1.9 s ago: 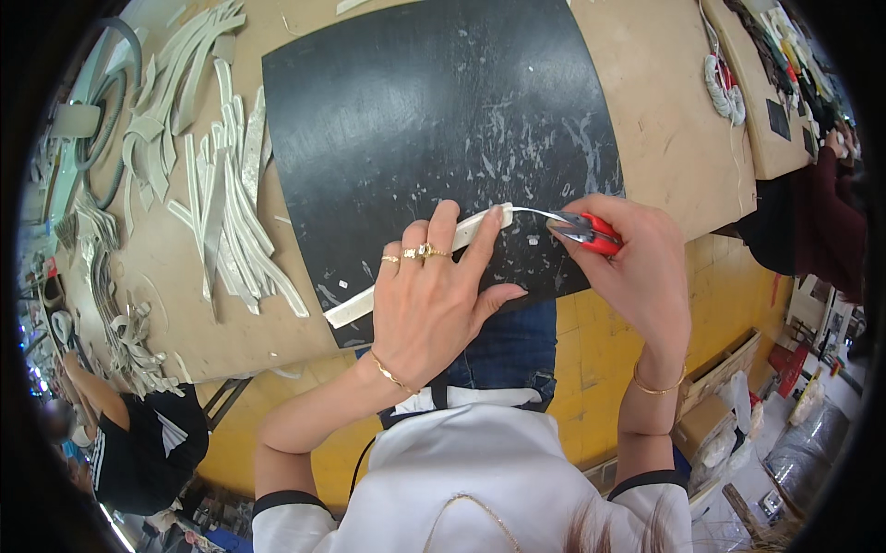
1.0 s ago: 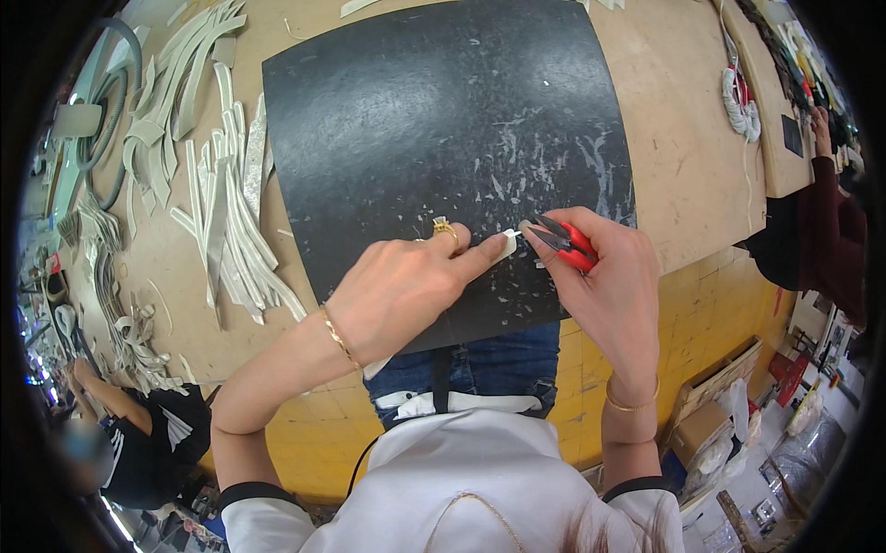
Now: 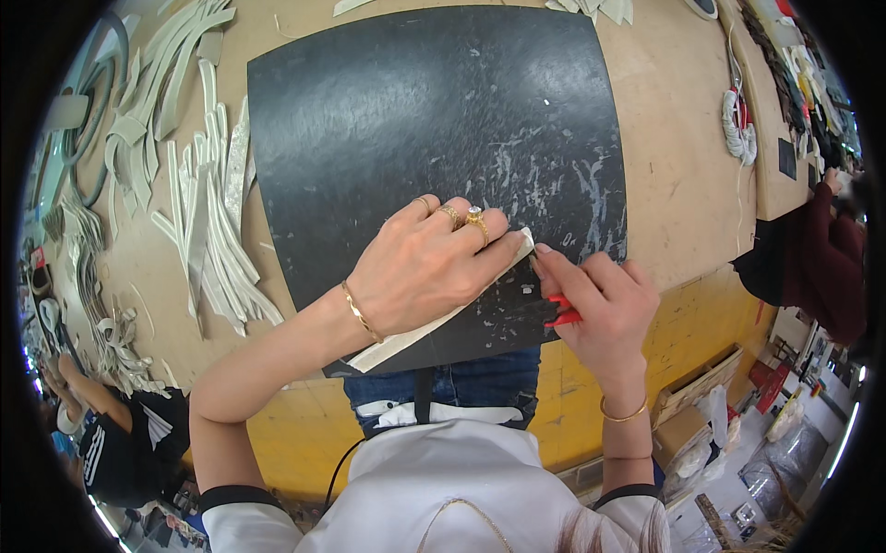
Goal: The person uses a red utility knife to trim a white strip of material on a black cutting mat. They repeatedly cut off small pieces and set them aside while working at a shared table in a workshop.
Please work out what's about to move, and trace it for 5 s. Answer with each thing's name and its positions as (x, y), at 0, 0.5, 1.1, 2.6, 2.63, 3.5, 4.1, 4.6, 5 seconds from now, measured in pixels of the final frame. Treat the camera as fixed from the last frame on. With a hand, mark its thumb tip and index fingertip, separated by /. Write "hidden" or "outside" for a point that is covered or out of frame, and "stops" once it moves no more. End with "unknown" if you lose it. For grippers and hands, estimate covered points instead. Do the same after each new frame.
red thread snips: (561, 310) (550, 317) (523, 321) (492, 173) (496, 174) (489, 224) (496, 221) (558, 263) (743, 265)
white material strip: (443, 317) (443, 318) (442, 319) (511, 265) (511, 264) (480, 258) (490, 273) (477, 238) (443, 229)
thin white tape: hidden hidden hidden (453, 173) (453, 173) (447, 199) (445, 198) (484, 236) (552, 274)
left hand: (486, 259)/(513, 239) (489, 258)/(510, 241) (489, 260)/(513, 240) (444, 261)/(432, 195) (440, 254)/(431, 190) (420, 252)/(424, 207) (420, 255)/(426, 204) (382, 243)/(388, 190) (400, 298)/(345, 229)
right hand: (546, 278)/(541, 253) (552, 284)/(537, 248) (545, 276)/(535, 253) (458, 185)/(500, 187) (458, 182)/(502, 188) (462, 217)/(489, 232) (458, 219)/(495, 237) (528, 269)/(556, 280) (725, 243)/(730, 247)

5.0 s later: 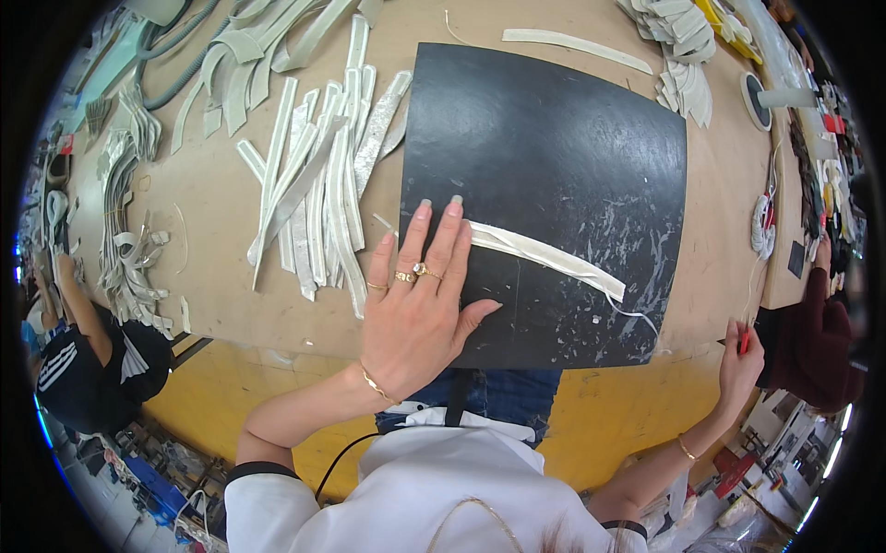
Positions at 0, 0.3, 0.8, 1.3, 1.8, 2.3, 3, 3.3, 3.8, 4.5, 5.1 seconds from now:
red thread snips: (743, 340) (563, 269) (539, 248) (529, 227) (595, 259) (651, 286) (621, 283) (600, 257) (637, 292) (684, 310) (550, 243)
white material strip: (545, 254) (526, 246) (512, 247) (501, 238) (533, 253) (539, 258) (529, 255) (536, 256) (534, 252) (527, 252) (516, 256)
thin white tape: (623, 310) (505, 243) (493, 232) (485, 225) (525, 242) (547, 252) (564, 261) (548, 256) (577, 270) (604, 298) (517, 258)
left hand: (486, 304)/(460, 228) (483, 317)/(478, 237) (492, 321)/(484, 248) (490, 315)/(485, 247) (489, 306)/(483, 237) (490, 296)/(474, 231) (525, 315)/(512, 238) (526, 315)/(511, 241) (515, 307)/(527, 257) (536, 314)/(522, 247) (547, 332)/(538, 276)
right hand: (732, 319)/(735, 324) (540, 273)/(551, 253) (508, 246)/(525, 243) (489, 222)/(534, 248) (562, 260)/(577, 266) (614, 275)/(625, 294) (592, 278)/(615, 297) (570, 252)/(595, 281) (604, 295)/(616, 297) (662, 306)/(666, 292) (527, 245)/(562, 261)

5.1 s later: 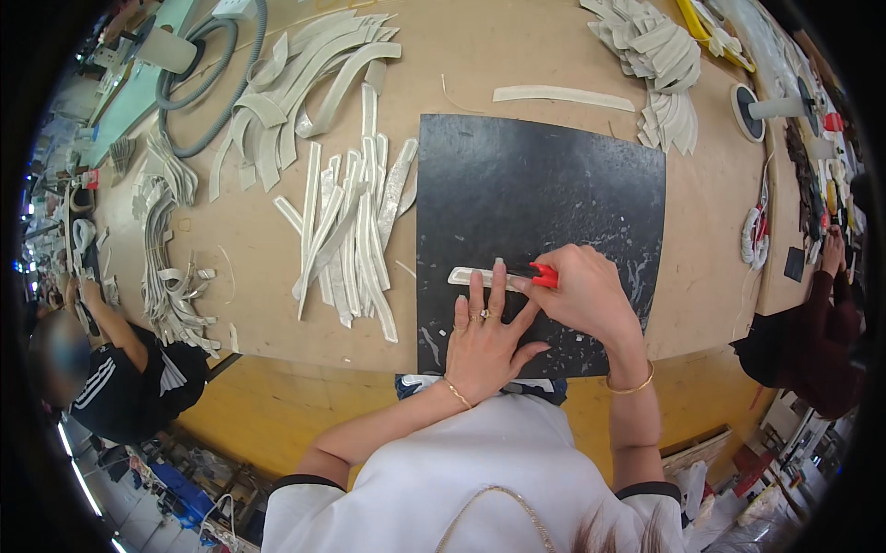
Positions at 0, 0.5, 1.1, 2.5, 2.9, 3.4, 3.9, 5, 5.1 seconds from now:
red thread snips: (540, 275) (536, 285) (586, 295) (608, 309) (603, 308) (590, 311) (612, 319) stops
thin white tape: (515, 286) (514, 289) (547, 297) (567, 304) (575, 305) (570, 304) (589, 309) stops
left hand: (543, 346)/(535, 299) (504, 325)/(503, 283) (502, 324)/(506, 276) (526, 330)/(544, 286) (533, 329)/(559, 289) (543, 341)/(561, 298) unknown
right hand: (520, 278)/(551, 290) (533, 287)/(542, 279) (576, 297)/(581, 290) (600, 315)/(607, 313) (593, 314)/(606, 314) (587, 317)/(596, 312) (603, 321)/(611, 311) (603, 319)/(615, 325) (603, 318)/(617, 326)

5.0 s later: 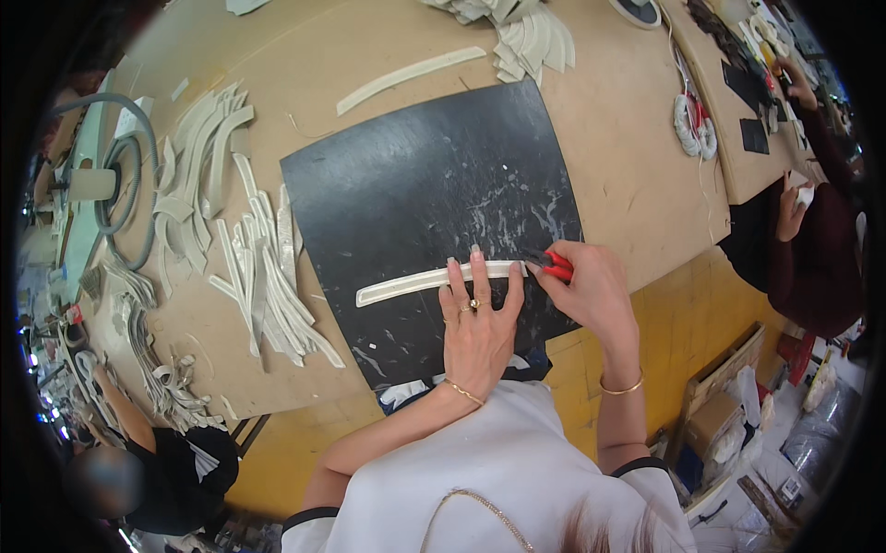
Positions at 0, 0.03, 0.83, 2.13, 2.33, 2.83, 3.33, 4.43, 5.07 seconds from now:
red thread snips: (555, 265) (556, 265) (555, 105) (471, 180) (478, 175) (484, 190) (550, 160) (511, 224) (790, 384)
white material strip: (442, 278) (440, 273) (384, 216) (389, 218) (388, 217) (385, 221) (385, 278) hidden hidden
white material strip: (408, 72) (408, 72) (408, 72) (408, 72) (408, 72) (408, 72) (408, 72) (414, 65) (400, 204)
thin white tape: (526, 268) (525, 266) (516, 180) (563, 211) (568, 215) (570, 201) (629, 260) (588, 177) (689, 360)
left hand: (500, 311)/(512, 266) (501, 310)/(512, 265) (476, 222)/(442, 175) (464, 225)/(449, 177) (465, 226)/(448, 179) (398, 226)/(387, 201) (374, 289)/(368, 285) (379, 98)/(379, 86) (440, 245)/(424, 197)
right hand: (541, 272)/(559, 274) (543, 271)/(562, 274) (557, 122)/(573, 98) (477, 205)/(476, 174) (478, 184)/(487, 160) (489, 190)/(491, 173) (542, 163)/(545, 146) (519, 221)/(517, 202) (793, 374)/(791, 361)

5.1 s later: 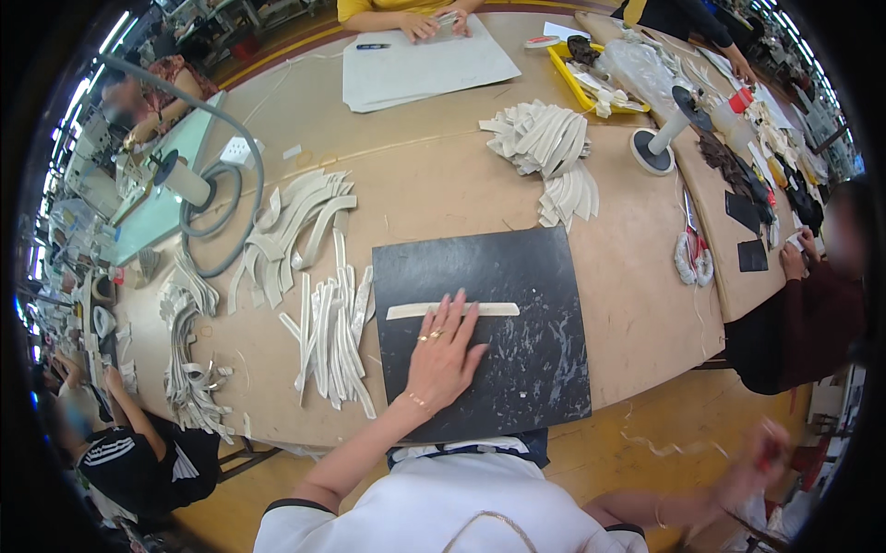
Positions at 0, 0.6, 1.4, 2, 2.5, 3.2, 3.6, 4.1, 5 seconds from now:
red thread snips: (766, 453) (503, 357) (652, 433) (662, 429) (533, 413) (525, 401) (709, 443) (659, 416) (526, 417)
white material strip: (453, 308) (480, 323) stops
thin white tape: (667, 448) (480, 334) (473, 380) (481, 368) (454, 362) (445, 357) (481, 372) (504, 371) (487, 409)
left hand: (476, 345)/(471, 307) (462, 350)/(473, 340) (240, 288)/(248, 289) (327, 306)/(326, 309) (333, 309)/(332, 313) (337, 305)/(336, 309) (323, 312)/(323, 314) (390, 367)/(390, 363) (476, 421)/(477, 403)
right hand: (767, 445)/(766, 435) (497, 340)/(499, 327) (637, 426)/(639, 428) (651, 431)/(663, 418) (533, 414)/(537, 401) (521, 401)/(525, 393) (683, 443)/(683, 449) (657, 419)/(677, 399) (497, 427)/(495, 413)

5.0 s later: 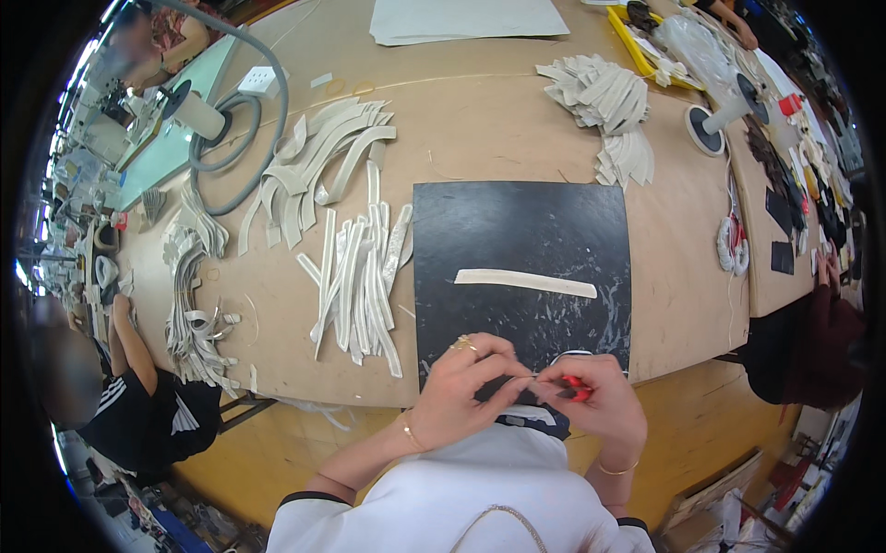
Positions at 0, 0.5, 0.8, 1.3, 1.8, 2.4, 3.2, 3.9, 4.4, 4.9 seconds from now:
red thread snips: (573, 388) (747, 458) (517, 327) (520, 315) (502, 303) (505, 282) (507, 279) (505, 279) (527, 281) (522, 278)
thin white tape: (533, 376) (678, 400) (475, 333) (477, 320) (470, 303) (536, 345) (532, 344) (534, 347) (549, 348) (548, 350)
left hand: (520, 389)/(524, 369) (521, 348)/(520, 296) (474, 323)/(477, 301) (466, 322)/(466, 318) (456, 309)/(455, 291) (457, 324)/(465, 288) (457, 322)/(464, 285) (452, 317)/(466, 280) stops
right hand: (540, 396)/(540, 381) (723, 463)/(712, 468) (491, 339)/(490, 338) (484, 326)/(486, 322) (490, 312)/(494, 303) (483, 288)/(493, 287) (490, 281)/(504, 287) (490, 282)/(506, 286) (507, 284)/(531, 292) (509, 282)/(532, 294)

